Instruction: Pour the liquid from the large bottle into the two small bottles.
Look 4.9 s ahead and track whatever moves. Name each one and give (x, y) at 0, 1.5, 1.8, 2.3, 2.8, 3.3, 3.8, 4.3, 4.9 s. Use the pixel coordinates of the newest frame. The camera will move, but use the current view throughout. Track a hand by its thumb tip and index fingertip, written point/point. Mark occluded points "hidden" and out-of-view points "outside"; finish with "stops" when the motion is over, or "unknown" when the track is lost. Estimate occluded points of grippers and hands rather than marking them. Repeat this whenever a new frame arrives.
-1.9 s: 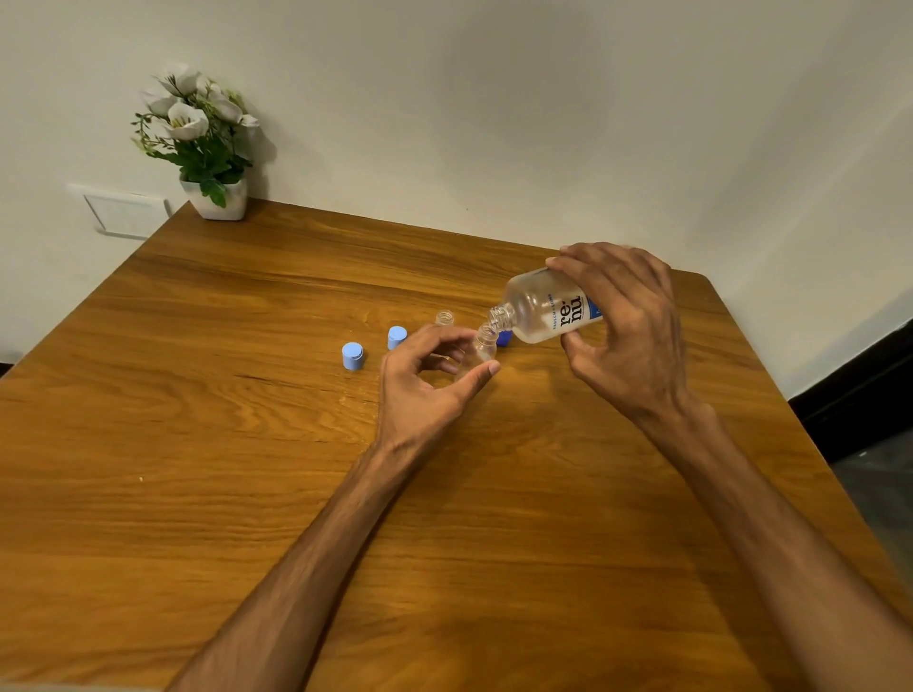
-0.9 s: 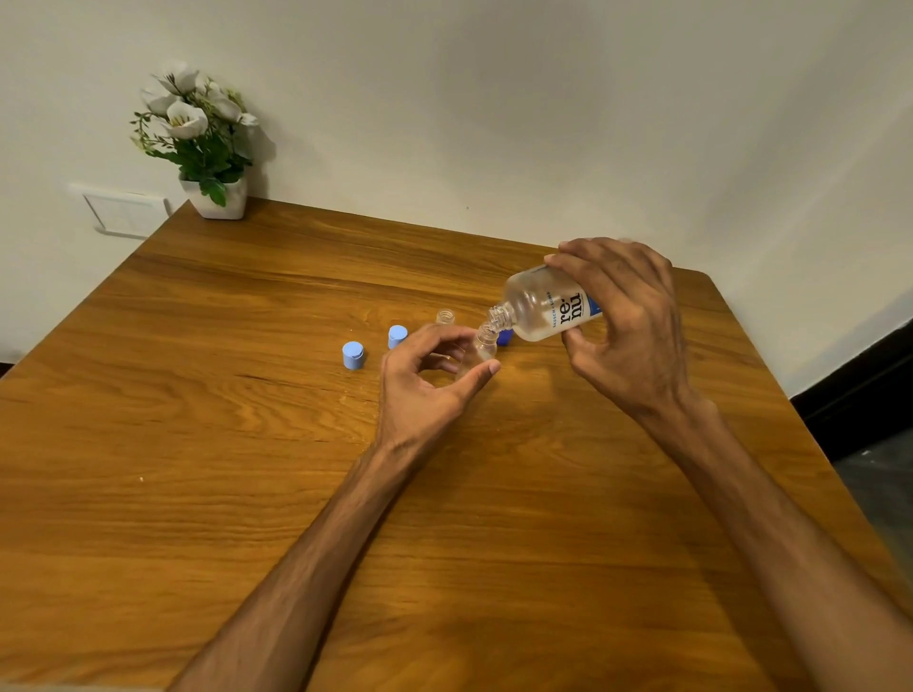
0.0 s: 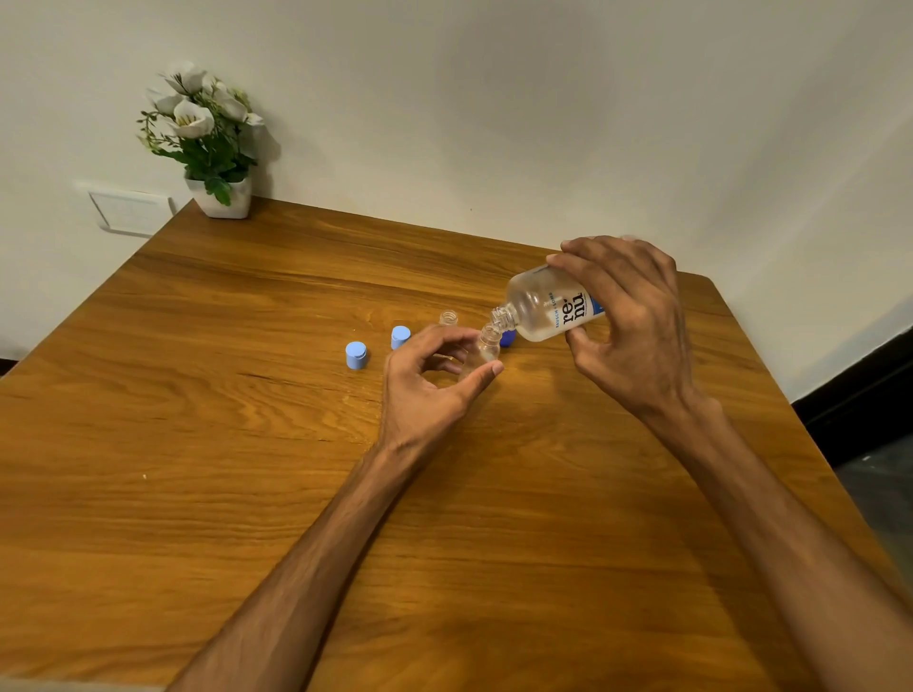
large clear renu bottle: (575, 295) (575, 294) (574, 294) (573, 292) (572, 289) (569, 289) (568, 287) (564, 283) (559, 278)
right hand: (574, 316)/(569, 253) (575, 311)/(569, 251) (575, 310)/(569, 249) (575, 308)/(567, 248) (574, 306)/(566, 247) (573, 304)/(565, 246) (571, 302)/(561, 245) (569, 298)/(557, 242) (567, 286)/(554, 237)

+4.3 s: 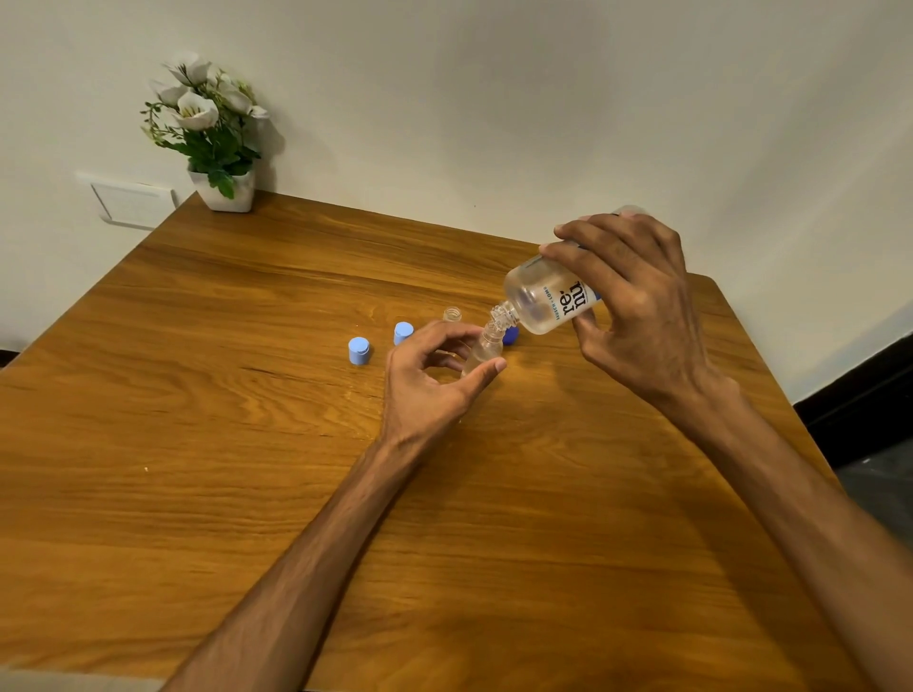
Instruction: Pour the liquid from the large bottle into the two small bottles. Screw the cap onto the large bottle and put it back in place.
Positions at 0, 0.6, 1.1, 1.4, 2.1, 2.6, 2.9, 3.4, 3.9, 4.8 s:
large clear renu bottle: (569, 281) (565, 276) (563, 272) (561, 270) (569, 300) (546, 341) (547, 342) (523, 360) (519, 367) (508, 372)
dark blue cap: (511, 337) (511, 337) (511, 337) (511, 337) (511, 337) (511, 337) (511, 337) hidden hidden (585, 297)
small clear bottle: (485, 347) (485, 347) (485, 347) (486, 348) (484, 347) (477, 349) (447, 348) (417, 357) stops
left hand: (494, 360)/(475, 326) (493, 360)/(473, 327) (494, 361)/(474, 327) (496, 362)/(477, 325) (493, 360)/(473, 324) (488, 362)/(472, 325) (457, 361)/(439, 330) (434, 373)/(409, 325) (526, 414)/(489, 342) (532, 399)/(493, 333)
right hand: (574, 296)/(564, 239) (573, 284)/(560, 234) (571, 281)/(557, 232) (575, 277)/(552, 228) (565, 329)/(559, 262) (520, 361)/(558, 312) (518, 357)/(561, 316) (493, 379)/(537, 332) (546, 397)/(561, 348) (577, 307)/(582, 281)

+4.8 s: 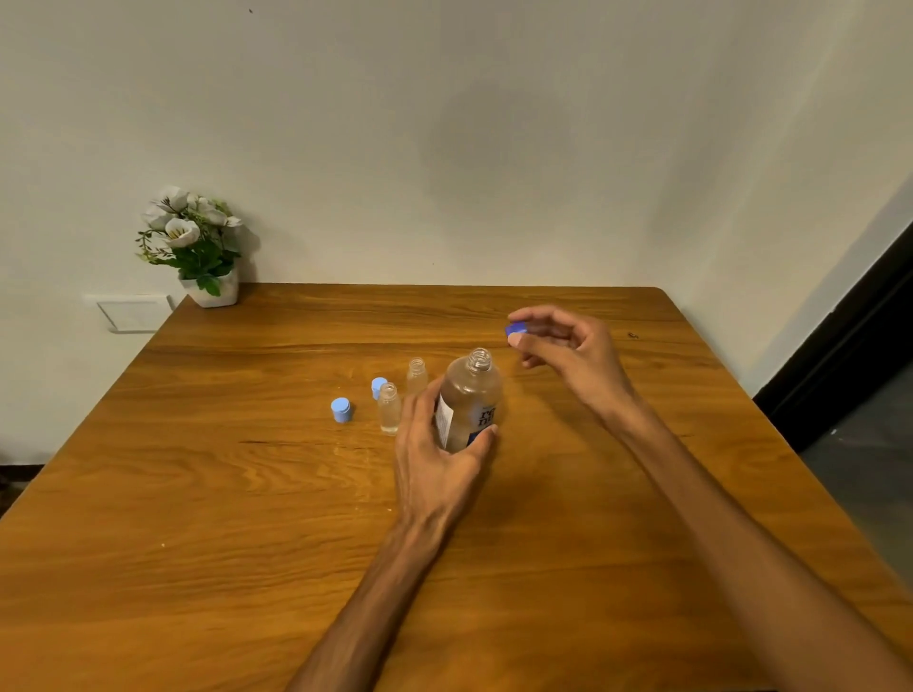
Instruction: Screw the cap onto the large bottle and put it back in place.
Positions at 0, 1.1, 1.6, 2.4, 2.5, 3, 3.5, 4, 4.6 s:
large clear renu bottle: (466, 407) (466, 417) (464, 423) (471, 425) (468, 427) (464, 422) stops
dark blue cap: (516, 332) (494, 371) (484, 386) (492, 390) (492, 384) (487, 386) (481, 389) (471, 387) (472, 382)
left hand: (492, 427)/(448, 375) (488, 442)/(453, 376) (482, 454)/(462, 385) (490, 456)/(471, 390) (487, 455)/(467, 388) (484, 453)/(464, 383) (485, 453)/(461, 385) (481, 450)/(452, 380) (481, 452)/(453, 383)
right hand: (513, 342)/(515, 319) (487, 388)/(477, 360) (468, 412)/(477, 381) (467, 399)/(516, 395) (454, 384)/(514, 403) (463, 393)/(485, 376) (475, 406)/(477, 376) (434, 382)/(498, 392) (453, 394)/(473, 375)

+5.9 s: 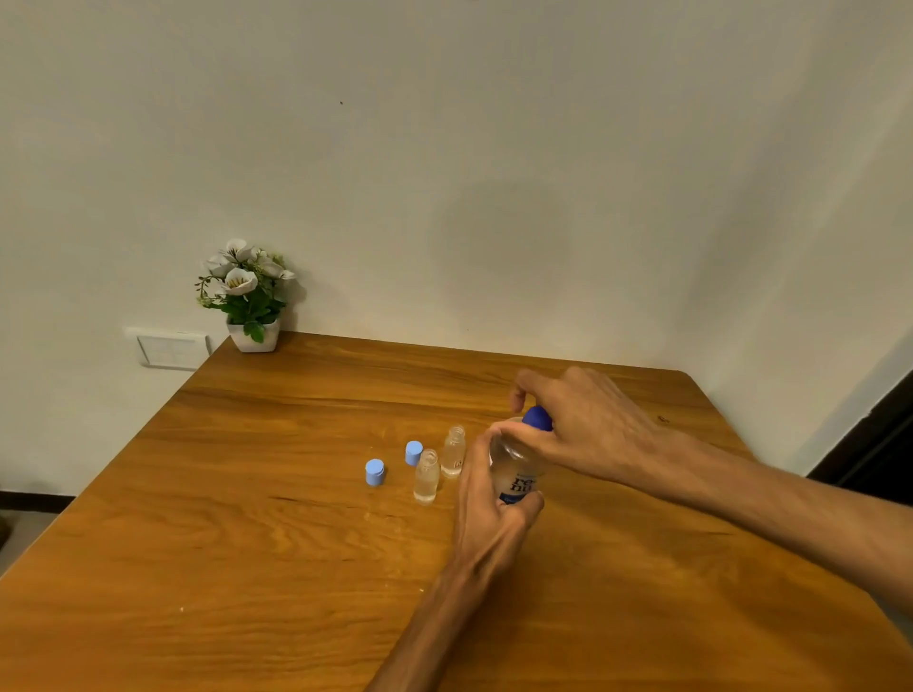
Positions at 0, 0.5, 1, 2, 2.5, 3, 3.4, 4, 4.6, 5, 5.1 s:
large clear renu bottle: (518, 464) (514, 466) (511, 465) (509, 464) (506, 462) (507, 461) (514, 448) (435, 349) (325, 311) (315, 313) (315, 313)
dark blue cap: (538, 419) (527, 420) (524, 427) (523, 418) (519, 416) (519, 417) (524, 399) (441, 270) (326, 266) (314, 270) (313, 270)
left hand: (538, 496)/(515, 425) (532, 497)/(510, 431) (533, 498)/(508, 429) (532, 495)/(508, 430) (531, 495)/(504, 430) (530, 497)/(505, 435) (536, 487)/(510, 413) (463, 404)/(404, 336) (341, 408)/(304, 370) (331, 415)/(323, 387) (327, 417)/(328, 394)
right hand: (491, 424)/(512, 407) (504, 427)/(537, 423) (499, 428)/(496, 409) (507, 426)/(495, 399) (494, 429)/(502, 402) (504, 428)/(504, 401) (495, 422)/(506, 373) (402, 346)/(431, 307) (301, 311)/(336, 289) (297, 321)/(331, 301) (296, 325)/(333, 305)

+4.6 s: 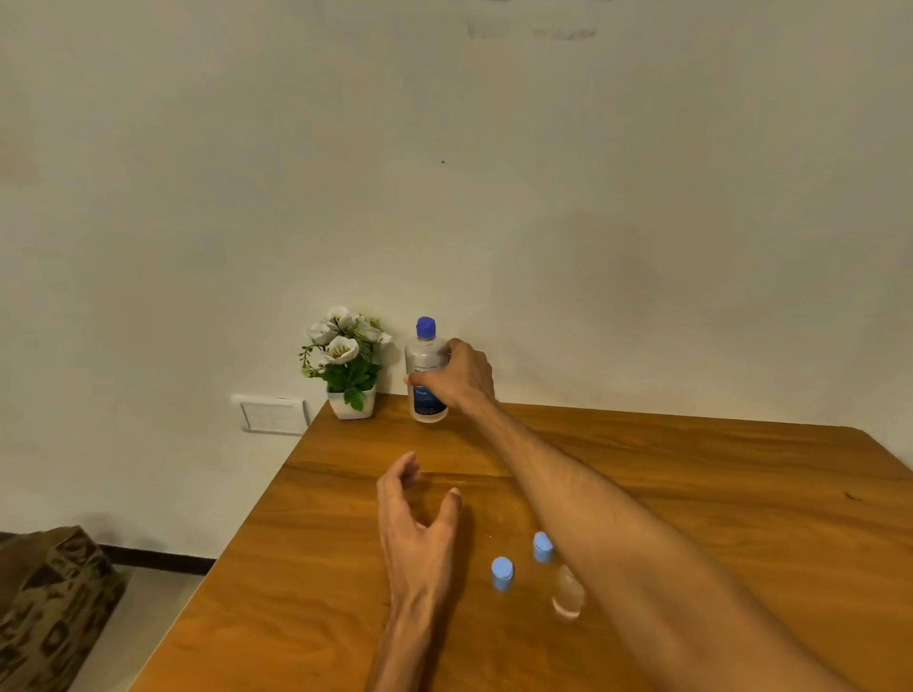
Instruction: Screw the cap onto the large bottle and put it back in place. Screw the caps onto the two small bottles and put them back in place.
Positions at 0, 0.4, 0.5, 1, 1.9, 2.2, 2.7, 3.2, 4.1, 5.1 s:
small clear bottle: (595, 550) (595, 550) (595, 550) (595, 550) (613, 539) (614, 524) (633, 531) (638, 534) (641, 534) (481, 404)
light blue cap: (544, 546) (544, 546) (544, 546) (544, 546) (539, 544) (559, 479) (596, 489) (603, 492) (604, 491) (481, 382)
left hand: (456, 492)/(415, 448) (445, 500)/(436, 468) (440, 502)/(441, 476) (477, 509)/(485, 489) (549, 555)/(565, 529) (583, 487)/(578, 464) (633, 498)/(610, 487) (623, 508)/(630, 502) (644, 506)/(629, 497) (529, 572)/(520, 535)
right hand: (404, 378)/(436, 351) (395, 387)/(427, 362) (395, 391)/(429, 367) (580, 434)/(564, 419) (600, 548)/(608, 518) (600, 531)/(608, 497) (612, 535)/(632, 490) (620, 532)/(627, 492) (621, 531)/(621, 498) (479, 409)/(497, 388)

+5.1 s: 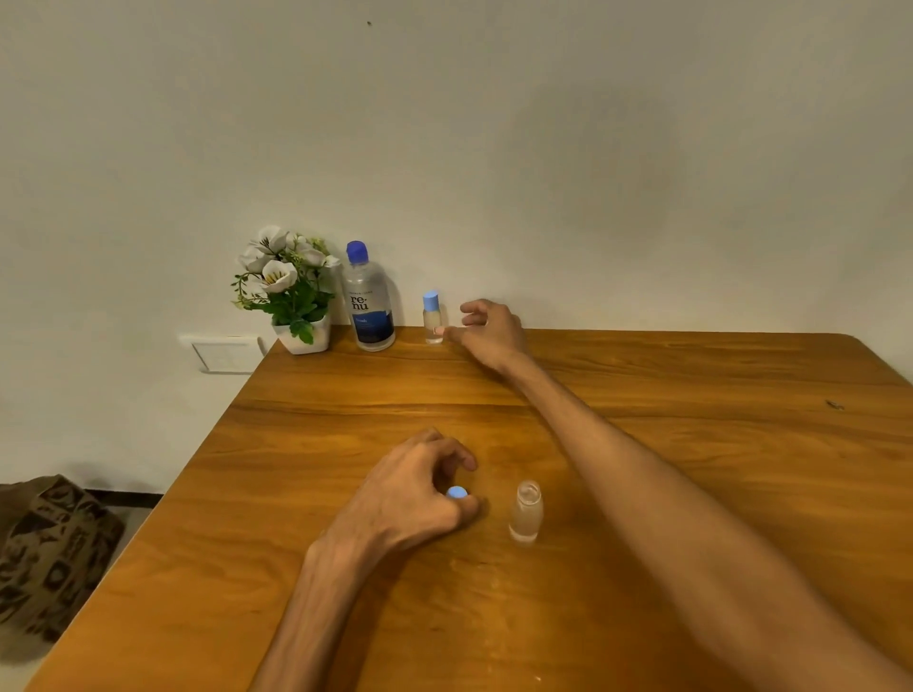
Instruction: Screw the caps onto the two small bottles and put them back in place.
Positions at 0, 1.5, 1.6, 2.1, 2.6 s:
small clear bottle: (526, 514) (553, 513) (552, 511) (545, 511) (511, 408)
light blue cap: (456, 497) (531, 486) (526, 473) (525, 475) (514, 372)
left hand: (483, 501)/(478, 463) (528, 494)/(560, 479) (549, 478)/(549, 451) (561, 486)/(537, 467) (504, 445)/(485, 402)
right hand: (439, 334)/(461, 311) (532, 514)/(534, 492) (532, 512)/(538, 495) (535, 522)/(534, 501) (492, 407)/(516, 417)

